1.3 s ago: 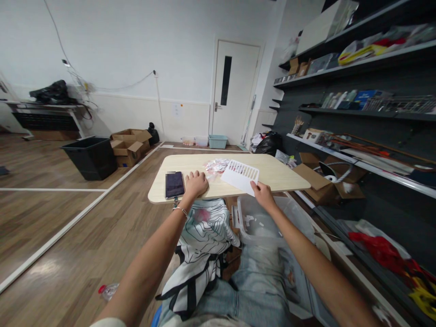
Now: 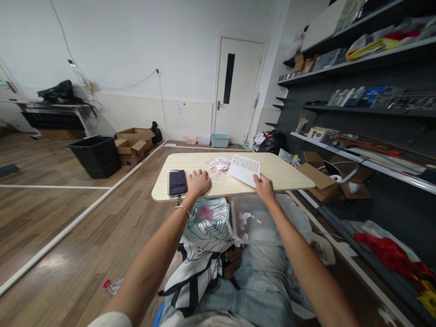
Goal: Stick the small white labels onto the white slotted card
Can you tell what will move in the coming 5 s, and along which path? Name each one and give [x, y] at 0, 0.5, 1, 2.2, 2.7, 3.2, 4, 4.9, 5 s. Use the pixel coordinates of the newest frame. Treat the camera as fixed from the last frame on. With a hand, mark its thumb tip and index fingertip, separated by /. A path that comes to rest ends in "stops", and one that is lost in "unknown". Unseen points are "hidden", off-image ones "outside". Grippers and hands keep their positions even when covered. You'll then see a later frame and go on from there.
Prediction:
white slotted card: [245, 170] [244, 173] [245, 174] [244, 173] [242, 175] [238, 176] stops

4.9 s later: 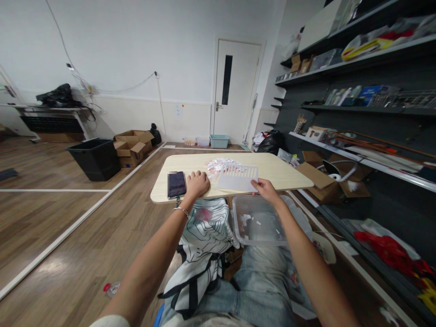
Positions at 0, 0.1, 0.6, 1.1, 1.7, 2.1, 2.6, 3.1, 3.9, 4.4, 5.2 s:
white slotted card: [238, 179] [238, 178] [237, 180] [238, 180] [236, 188] [234, 192] [235, 190] [251, 174] [240, 175] [244, 166] [257, 160]
right hand: [250, 181]/[250, 185] [250, 180]/[249, 184] [249, 183]/[248, 188] [250, 182]/[247, 186] [247, 191]/[244, 189] [244, 195]/[241, 191] [246, 193]/[244, 192] [259, 181]/[257, 179] [248, 178]/[247, 181] [253, 172]/[251, 171] [263, 164]/[263, 165]

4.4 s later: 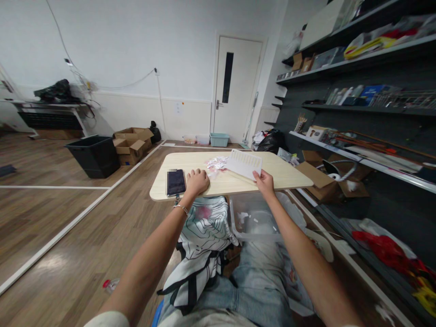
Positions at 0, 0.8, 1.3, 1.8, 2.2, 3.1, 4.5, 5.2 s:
white slotted card: [244, 164] [258, 159] [257, 164] [256, 163] [253, 164] [249, 164] [248, 168] [247, 168]
right hand: [253, 171]/[251, 170] [263, 163]/[263, 164] [266, 164]/[264, 166] [263, 163]/[261, 166] [262, 164]/[261, 168] [257, 165]/[258, 167] [257, 164]/[258, 170] [256, 165]/[257, 171]

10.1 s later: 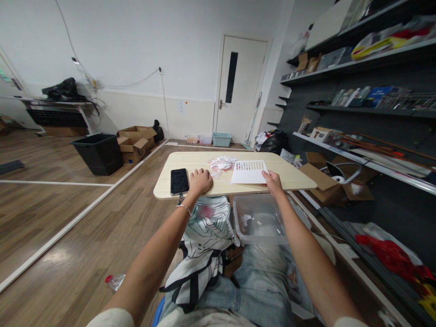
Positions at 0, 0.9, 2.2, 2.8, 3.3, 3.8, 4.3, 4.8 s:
white slotted card: [249, 172] [252, 174] [259, 172] stops
right hand: [260, 170]/[259, 174] [262, 172]/[263, 177] [269, 172]/[269, 176] stops

